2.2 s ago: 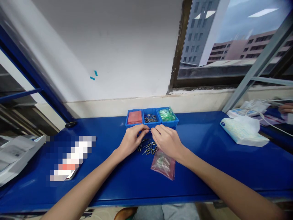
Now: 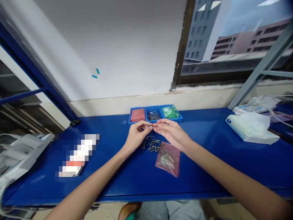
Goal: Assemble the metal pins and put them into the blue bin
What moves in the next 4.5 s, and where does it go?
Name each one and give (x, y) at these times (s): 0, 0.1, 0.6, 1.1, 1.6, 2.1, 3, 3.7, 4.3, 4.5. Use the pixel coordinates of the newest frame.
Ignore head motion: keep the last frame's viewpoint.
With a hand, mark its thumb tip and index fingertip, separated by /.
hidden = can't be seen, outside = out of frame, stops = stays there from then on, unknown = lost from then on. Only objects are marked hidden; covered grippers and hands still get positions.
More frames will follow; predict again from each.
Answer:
small metal pin: (152, 126) (153, 127) (157, 114) hidden hidden hidden hidden hidden hidden hidden
left hand: (153, 127)/(153, 126) (154, 128)/(154, 127) (142, 118)/(149, 121) (145, 120)/(146, 120) (151, 133)/(152, 131) (151, 136)/(153, 133) (151, 130)/(154, 128) (153, 128)/(151, 127) (152, 131)/(157, 128) (152, 133)/(156, 131)
right hand: (158, 125)/(158, 123) (157, 127)/(158, 124) (160, 114)/(158, 114) (160, 128)/(157, 128) (157, 126)/(158, 130) (157, 126)/(158, 130) (163, 118)/(160, 123) (154, 131)/(155, 131) (156, 129)/(156, 132) (157, 131)/(156, 134)

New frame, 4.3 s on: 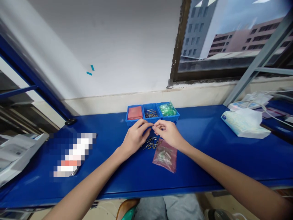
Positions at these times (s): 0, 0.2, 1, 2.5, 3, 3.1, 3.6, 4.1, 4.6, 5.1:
small metal pin: (153, 125) (152, 127) (152, 127) (152, 128) (151, 126) (152, 125) (152, 111) hidden hidden hidden
left hand: (149, 129)/(154, 125) (149, 131)/(153, 128) (149, 130)/(152, 129) (149, 130)/(150, 128) (149, 128)/(152, 125) (150, 128)/(152, 126) (140, 122)/(144, 119) (144, 134)/(147, 129) (139, 146)/(142, 136) (145, 144)/(148, 134)
right hand: (153, 127)/(153, 130) (154, 128)/(154, 132) (154, 127)/(153, 130) (154, 128)/(153, 131) (154, 128)/(151, 128) (153, 128)/(151, 129) (155, 113)/(153, 111) (157, 134)/(154, 133) (156, 141)/(155, 138) (156, 141)/(154, 138)

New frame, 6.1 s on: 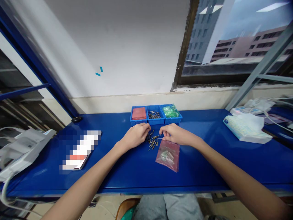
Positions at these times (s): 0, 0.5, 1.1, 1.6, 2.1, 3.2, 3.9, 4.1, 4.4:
small metal pin: hidden hidden (150, 130) (154, 129) (154, 130) (155, 126) (156, 113) hidden hidden
left hand: (150, 130)/(150, 131) (148, 131)/(153, 131) (148, 130)/(149, 131) (152, 130)/(153, 130) (152, 131)/(153, 131) (153, 129)/(156, 127) (145, 122)/(145, 113) (146, 126)/(149, 118) (147, 130)/(150, 126)
right hand: (163, 138)/(161, 137) (160, 136)/(159, 134) (159, 132)/(158, 131) (157, 130)/(156, 132) (156, 131)/(156, 132) (157, 128)/(156, 130) (158, 114)/(158, 114) (155, 125)/(154, 125) (157, 131)/(156, 133)

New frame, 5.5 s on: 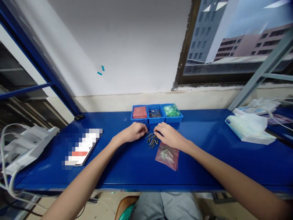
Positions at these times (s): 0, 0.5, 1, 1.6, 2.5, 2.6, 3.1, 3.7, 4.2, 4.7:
small metal pin: hidden (151, 122) (155, 126) (154, 125) (156, 124) (156, 124) (158, 114) hidden hidden hidden
left hand: (143, 133)/(147, 134) (150, 120)/(151, 119) (154, 127)/(155, 126) (155, 125)/(154, 126) (154, 127)/(156, 126) (154, 127)/(156, 125) (153, 122)/(152, 120) (151, 128)/(149, 130) (148, 133)/(148, 134) (153, 127)/(154, 128)
right hand: (155, 132)/(155, 134) (155, 128)/(153, 128) (157, 125)/(156, 129) (156, 127)/(154, 128) (158, 124)/(157, 127) (158, 124)/(156, 125) (160, 114)/(158, 115) (158, 128)/(156, 130) (156, 132)/(155, 134) (156, 132)/(155, 131)

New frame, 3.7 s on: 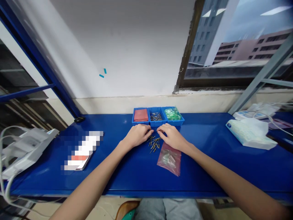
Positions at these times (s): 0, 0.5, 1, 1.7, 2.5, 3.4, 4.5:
small metal pin: hidden hidden (156, 130) (158, 129) (157, 130) (161, 114) hidden
left hand: (152, 130)/(150, 132) (149, 136)/(149, 136) (155, 130)/(155, 131) (156, 129)/(158, 128) (155, 130)/(157, 130) (154, 125)/(154, 126) (156, 128)/(160, 123)
right hand: (159, 131)/(157, 133) (157, 135)/(156, 137) (157, 135)/(155, 134) (157, 133)/(157, 134) (158, 131)/(158, 131) (166, 115)/(163, 115) (159, 129)/(157, 130)

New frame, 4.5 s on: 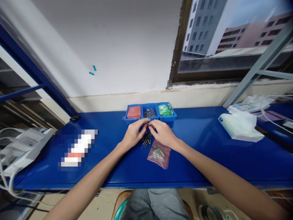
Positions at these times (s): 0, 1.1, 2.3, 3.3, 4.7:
left hand: (147, 126)/(151, 121) (146, 126)/(148, 124) (147, 127)/(149, 123) (147, 134)/(148, 129) (148, 127)/(150, 126)
right hand: (150, 127)/(148, 128) (151, 126)/(149, 127) (151, 127)/(150, 128) (154, 135)/(153, 134) (151, 128)/(148, 124)

